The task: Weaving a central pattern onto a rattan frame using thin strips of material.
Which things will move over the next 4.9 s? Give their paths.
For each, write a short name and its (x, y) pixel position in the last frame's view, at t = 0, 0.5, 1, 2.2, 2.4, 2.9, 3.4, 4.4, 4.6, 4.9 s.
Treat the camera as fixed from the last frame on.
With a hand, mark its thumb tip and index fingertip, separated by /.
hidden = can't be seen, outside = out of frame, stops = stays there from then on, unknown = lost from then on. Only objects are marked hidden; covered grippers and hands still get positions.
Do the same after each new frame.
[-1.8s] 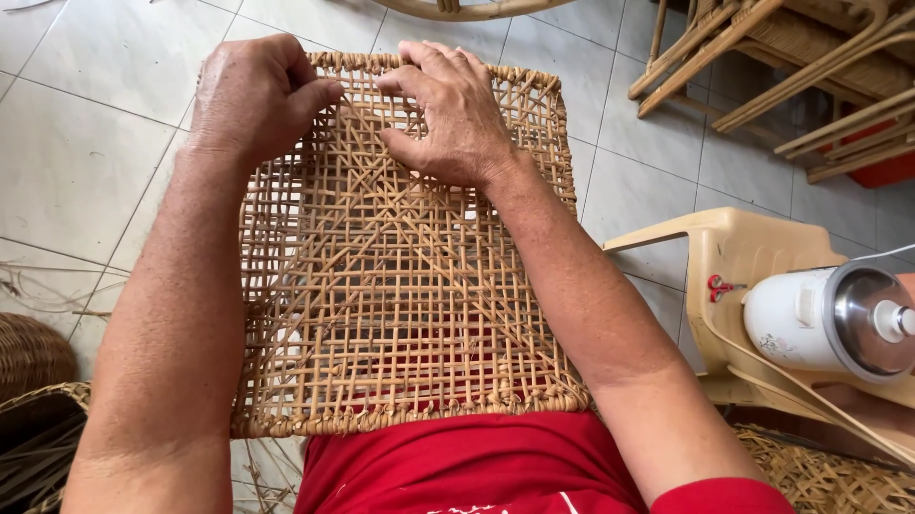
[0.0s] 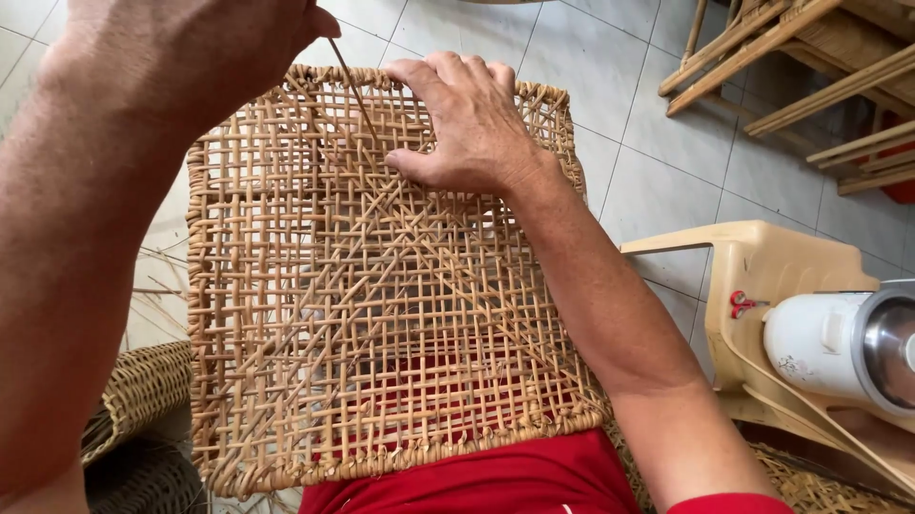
square woven rattan frame: (386, 271) (388, 272) (398, 269) (403, 277) stops
thin rattan strip: hidden hidden (346, 108) (395, 38) (466, 65) (526, 129) (606, 183) (764, 139) (835, 92) (859, 92)
right hand: (391, 157)/(387, 69) (382, 175)/(380, 82) (403, 154)/(383, 76) (440, 94)/(423, 106) (524, 11)/(433, 56) outside outside/(467, 30) (475, 22)/(443, 59) (484, 17)/(439, 34) outside/(495, 22)

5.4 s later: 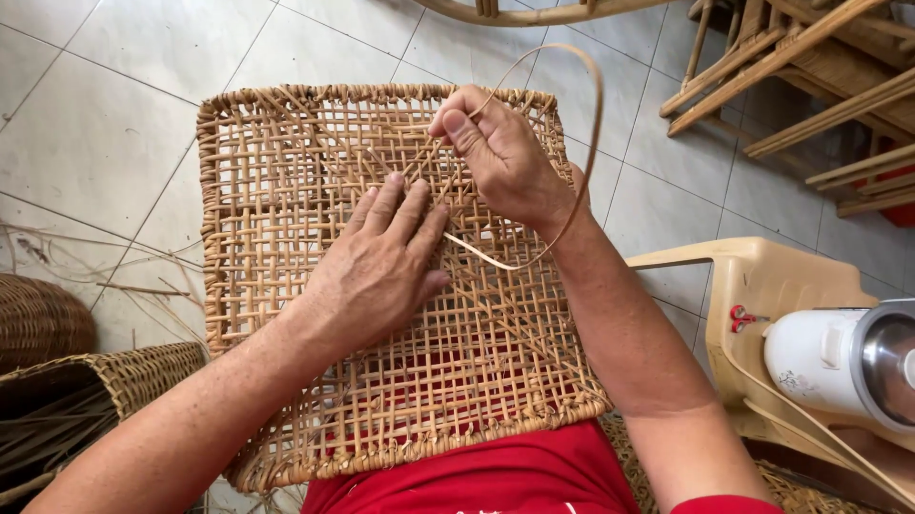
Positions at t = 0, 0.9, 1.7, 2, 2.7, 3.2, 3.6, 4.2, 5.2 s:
thin rattan strip: (598, 93) (669, 87) (665, 89) (640, 93) (301, 119) (220, 177) (361, 69) (278, 150) (463, 85)
left hand: (454, 277)/(444, 202) (417, 239)/(434, 213) (424, 247)/(455, 203) (430, 244)/(454, 202) (430, 240)/(468, 204) (429, 248)/(449, 232) (439, 247)/(468, 201) (429, 243)/(464, 212) (414, 235)/(444, 213)
right hand: (448, 115)/(438, 140) (457, 117)/(446, 138) (454, 117)/(442, 140) (440, 121)/(433, 143) (364, 136)/(381, 134) (347, 142)/(376, 140) (368, 102)/(388, 115) (364, 138)/(382, 136) (408, 145)/(396, 156)

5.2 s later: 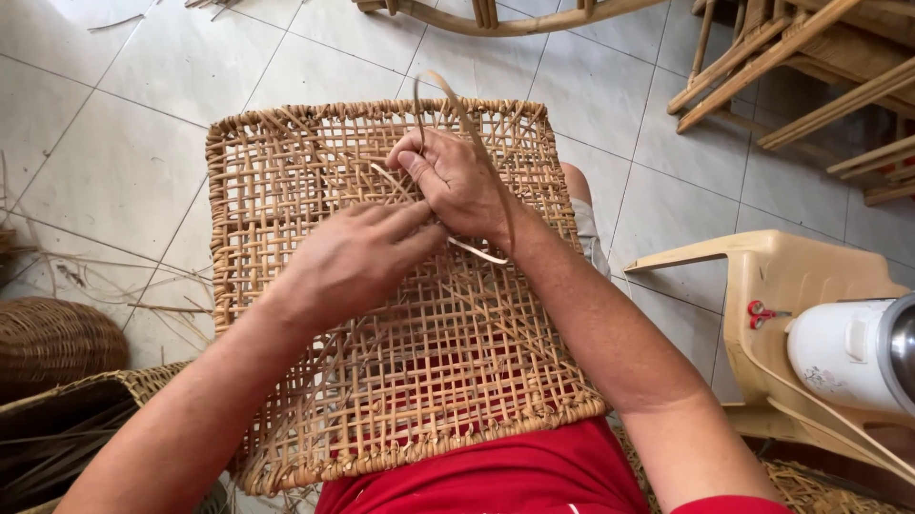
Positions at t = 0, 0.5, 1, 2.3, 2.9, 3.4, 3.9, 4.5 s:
thin rattan strip: (452, 97) (431, 114) (332, 131) (330, 111) (259, 61) (267, 54) (233, 9) (176, 37)
left hand: (409, 241)/(437, 219) (342, 154)/(337, 156) (193, 40)/(196, 54) (266, 18)/(273, 10) (186, 8)/(157, 6) outside/(210, 4) (315, 74)/(321, 61) (287, 77)/(297, 68)
right hand: (401, 155)/(390, 165) (391, 150)/(370, 156) (383, 160)/(375, 156) (375, 158)/(367, 151) (383, 170)/(369, 148) (386, 166)/(367, 133) (377, 163)/(373, 163) (386, 175)/(370, 167)

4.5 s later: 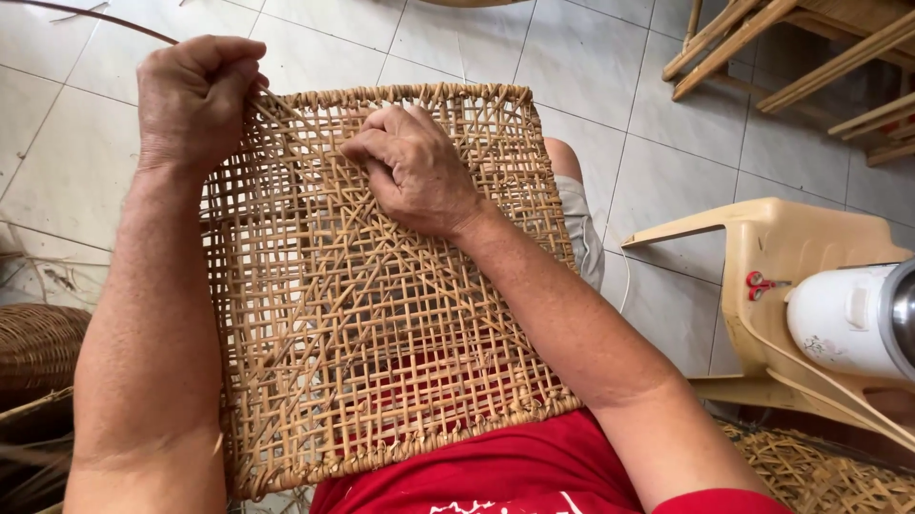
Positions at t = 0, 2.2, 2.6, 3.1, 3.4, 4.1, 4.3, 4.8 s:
thin rattan strip: (129, 24) (253, 31) (407, 110) (454, 227) (491, 153) (562, 65) (563, 45) (542, 57)
right hand: (364, 162)/(347, 153) (358, 81)/(330, 102) (310, 79)/(298, 41) (304, 48)/(280, 52) (354, 13)/(326, 44) (327, 44)/(306, 64) (347, 44)/(331, 68) (356, 77)/(345, 99)

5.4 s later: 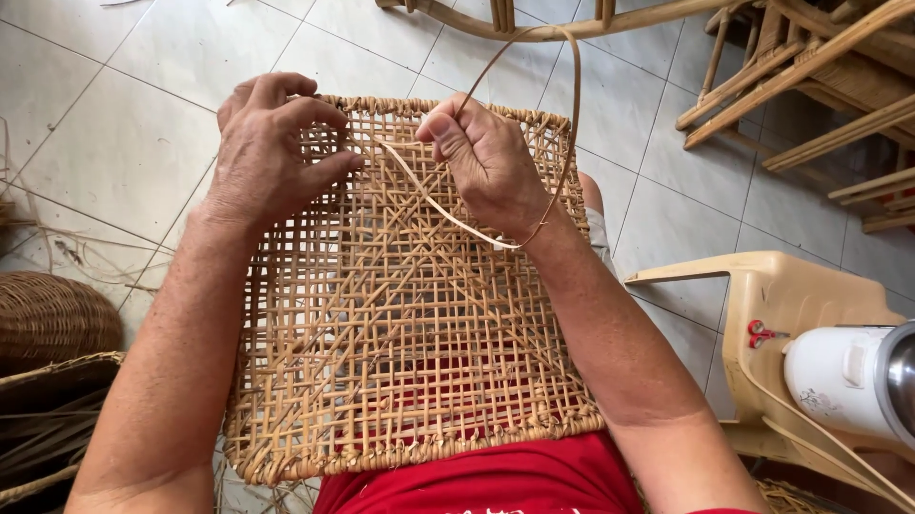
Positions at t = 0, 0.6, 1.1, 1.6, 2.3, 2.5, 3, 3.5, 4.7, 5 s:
thin rattan strip: (576, 86) (521, 70) (532, 66) (612, 57) (590, 76) (556, 87) (407, 124) (334, 129) (582, 100) (561, 118)
left hand: (361, 166)/(343, 130) (364, 162)/(329, 107) (359, 161)/(328, 113) (353, 150)/(330, 112) (342, 135)/(327, 110) (335, 137)/(321, 107) (330, 133)/(319, 106) (332, 127)/(319, 107) (328, 131)/(321, 107) (340, 131)/(330, 114)
right hand: (435, 119)/(422, 139) (404, 108)/(397, 128) (406, 105)/(397, 128) (440, 96)/(428, 118) (435, 107)/(425, 131) (427, 109)/(422, 131) (395, 110)/(407, 121) (364, 116)/(393, 121) (445, 127)/(432, 143) (439, 132)/(427, 145)

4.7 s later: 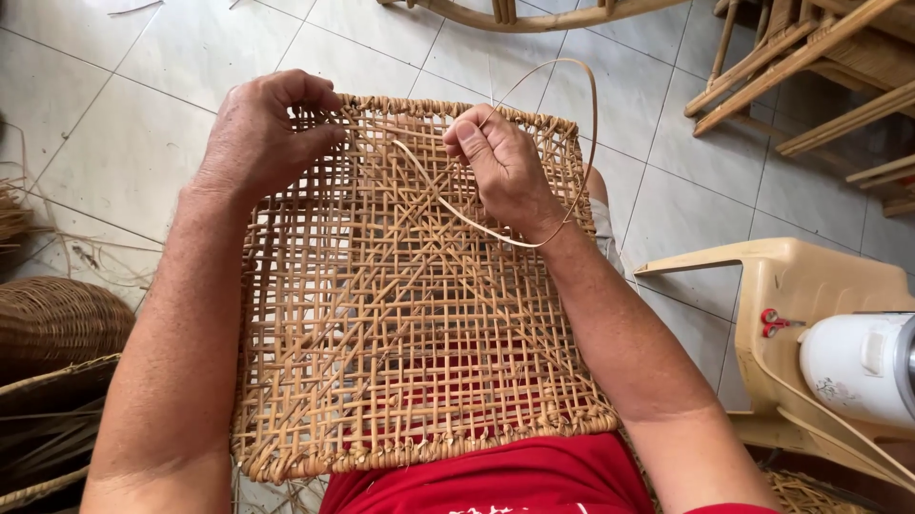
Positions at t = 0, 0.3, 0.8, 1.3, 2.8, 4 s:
thin rattan strip: (595, 107) (573, 124) (591, 122) (652, 107) (594, 114) (652, 125)
left hand: (343, 133)/(337, 110) (354, 134)/(346, 117) (353, 133)/(348, 117) (348, 134)/(345, 114) (366, 108)/(359, 107) (388, 130)/(390, 121)
right hand: (460, 131)/(446, 146) (454, 136)/(440, 149) (453, 136)/(437, 144) (483, 117)/(463, 124) (495, 111)/(475, 117) (485, 117)/(466, 126)

